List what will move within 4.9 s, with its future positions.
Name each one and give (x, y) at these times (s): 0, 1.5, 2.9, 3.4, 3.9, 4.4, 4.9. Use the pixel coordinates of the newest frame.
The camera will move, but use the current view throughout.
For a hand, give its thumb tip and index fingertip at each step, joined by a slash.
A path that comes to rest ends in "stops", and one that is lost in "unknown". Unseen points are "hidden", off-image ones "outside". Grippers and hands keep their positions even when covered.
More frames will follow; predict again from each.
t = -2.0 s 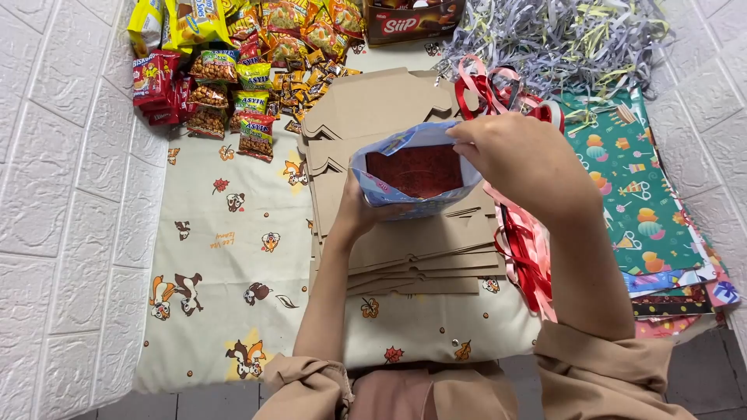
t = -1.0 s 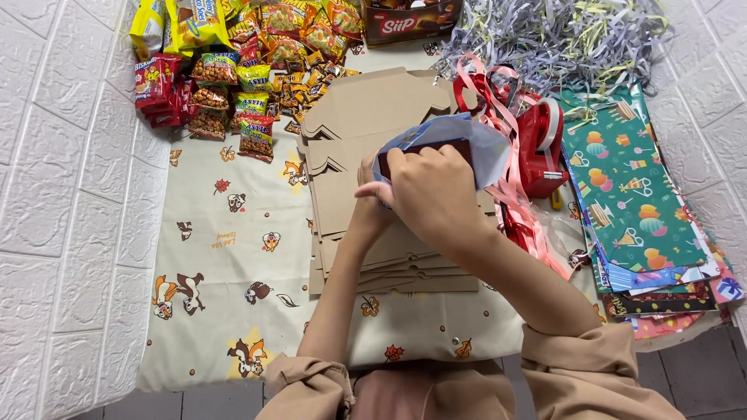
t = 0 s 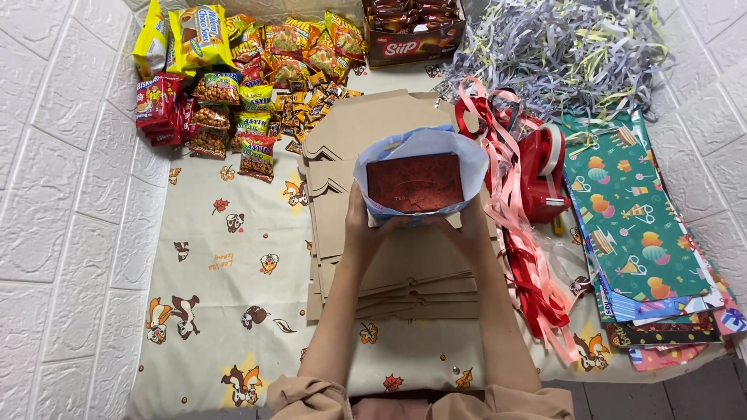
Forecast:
box wrapped in blue patterned paper: (418, 178) (421, 177) (417, 171) (413, 165) (417, 163) (414, 160) (412, 155)
left hand: (408, 218)/(365, 173) (407, 208)/(417, 192) (403, 207)/(400, 193) (401, 207)/(395, 202) (392, 198)/(388, 203) (392, 201)/(385, 203) (384, 199)/(376, 206)
right hand: (427, 218)/(457, 173) (430, 194)/(450, 183) (403, 223)/(423, 194) (408, 192)/(410, 205) (402, 187)/(397, 200) (405, 183)/(400, 201) (403, 180)/(404, 203)

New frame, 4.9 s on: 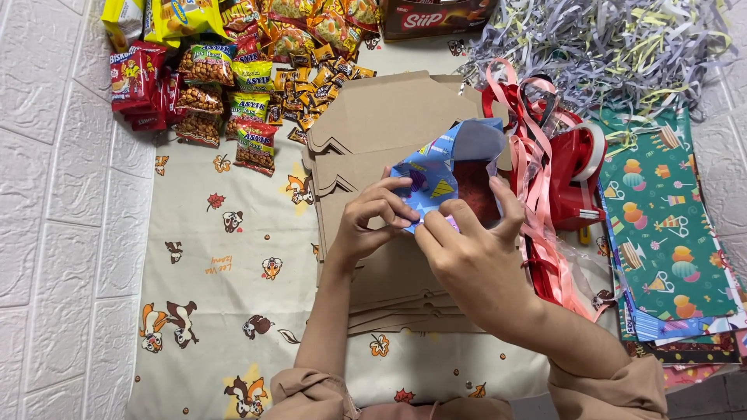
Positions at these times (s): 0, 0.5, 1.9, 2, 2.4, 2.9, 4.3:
box wrapped in blue patterned paper: (448, 178) (453, 180) (445, 177) (446, 178) (446, 180) (447, 175) (442, 202)
left hand: (409, 225)/(400, 231) (414, 220)/(424, 216) (456, 232)/(441, 190) (465, 236)/(450, 189) (475, 226)/(467, 231) (487, 235)/(478, 238) (393, 169)/(411, 154)
right hand: (439, 213)/(439, 240) (569, 215)/(549, 181) (465, 222)/(470, 221) (467, 223)/(469, 220) (472, 223)/(466, 214) (475, 214)/(484, 214) (490, 164)/(470, 149)

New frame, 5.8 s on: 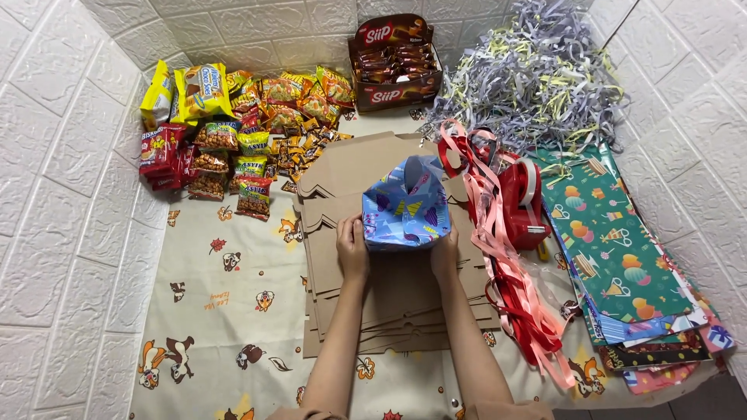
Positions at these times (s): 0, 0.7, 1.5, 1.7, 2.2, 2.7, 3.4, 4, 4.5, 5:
left hand: (356, 221)/(363, 215) (356, 225)/(362, 212) (393, 186)/(394, 170) (391, 194)/(391, 185) (391, 186)/(392, 177) (394, 186)/(392, 181) (391, 183)/(391, 176) (397, 184)/(397, 175) (401, 187)/(398, 179) (398, 190)/(395, 181)
right hand: (443, 215)/(436, 209) (423, 221)/(428, 208) (438, 177)/(430, 159) (432, 186)/(421, 176) (412, 186)/(414, 166) (401, 185)/(404, 159) (409, 187)/(410, 173) (414, 180)/(414, 171) stops

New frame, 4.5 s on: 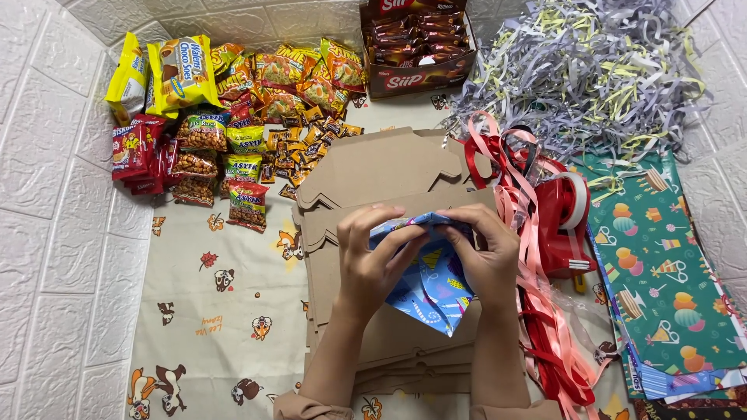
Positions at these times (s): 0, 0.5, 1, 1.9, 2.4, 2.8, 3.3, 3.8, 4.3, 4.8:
box wrapped in blue patterned paper: (428, 273) (429, 275) (428, 270) (425, 255) (425, 249) (423, 251) (425, 248) (428, 246) (432, 241) (428, 233)
left hand: (424, 236)/(421, 230) (419, 236)/(417, 227) (415, 238)/(418, 226) (398, 225)/(407, 217) (387, 221)/(385, 209) (386, 226)/(393, 218) (387, 227)/(398, 228) (381, 233)/(402, 232) (439, 287)/(447, 243) (425, 263)/(435, 236)
right hand: (442, 224)/(441, 216) (445, 225)/(442, 220) (457, 229)/(453, 221) (463, 210)/(451, 205) (463, 204)/(453, 206) (459, 214)/(449, 214) (457, 220)/(448, 226) (471, 217)/(453, 224) (475, 212)/(453, 221) (445, 271)/(446, 250)

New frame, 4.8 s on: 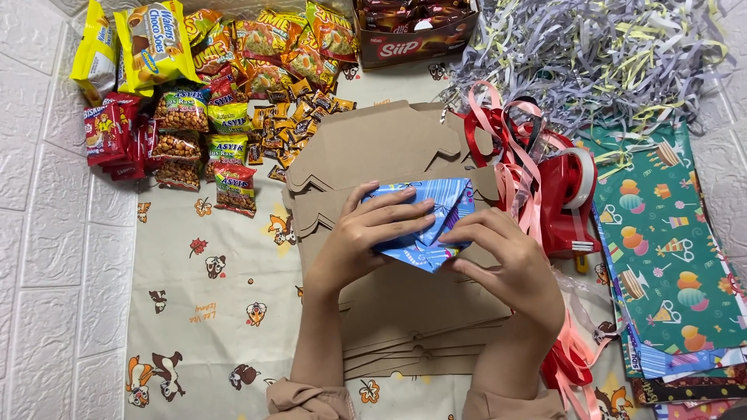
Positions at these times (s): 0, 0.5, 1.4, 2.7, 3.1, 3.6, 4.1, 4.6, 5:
box wrapped in blue patterned paper: (424, 220) (422, 211) (424, 217) (420, 210) (418, 208) stops
left hand: (421, 251)/(431, 223) (419, 241)/(409, 240) (403, 239)/(418, 216) (426, 234)/(429, 233) (426, 235)/(427, 237) (413, 215)/(416, 216) (417, 236)/(406, 214) (396, 225)/(387, 215) (395, 222)/(388, 217)
right hand: (441, 261)/(442, 239) (438, 241)/(440, 221) (441, 251)/(443, 241) (431, 231)/(435, 225) (430, 228)/(435, 227) (453, 236)/(457, 230) (460, 220)/(466, 221) (455, 216)/(460, 214) (445, 211)/(452, 201)

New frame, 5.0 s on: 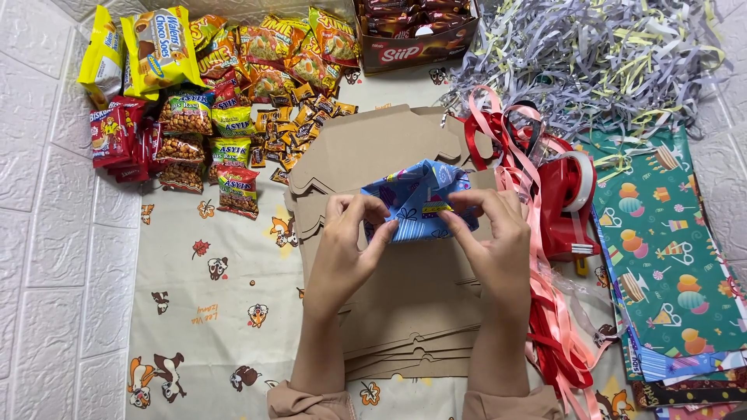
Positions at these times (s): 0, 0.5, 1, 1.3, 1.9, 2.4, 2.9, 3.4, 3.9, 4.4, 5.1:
box wrapped in blue patterned paper: (418, 204) (419, 204) (423, 205) (422, 207) (422, 207) (419, 204) (419, 205) (419, 208) (426, 214) stops
left hand: (395, 222)/(388, 218) (425, 219)/(424, 214) (428, 222)/(420, 214) (427, 220)/(424, 212) (423, 218)/(419, 218) (420, 218)/(421, 216) (419, 215)/(420, 218) (409, 208)/(374, 169) (416, 216)/(389, 177) (414, 214)/(407, 190) (409, 220)/(415, 204)
right hand: (444, 212)/(451, 202) (434, 215)/(429, 207) (434, 219)/(429, 211) (434, 217)/(431, 214) (438, 221)/(439, 215) (432, 216)/(435, 219) (433, 213)/(433, 211) (434, 208)/(436, 210) (435, 205)/(453, 213) (439, 204)/(464, 207) (451, 199)/(438, 199)

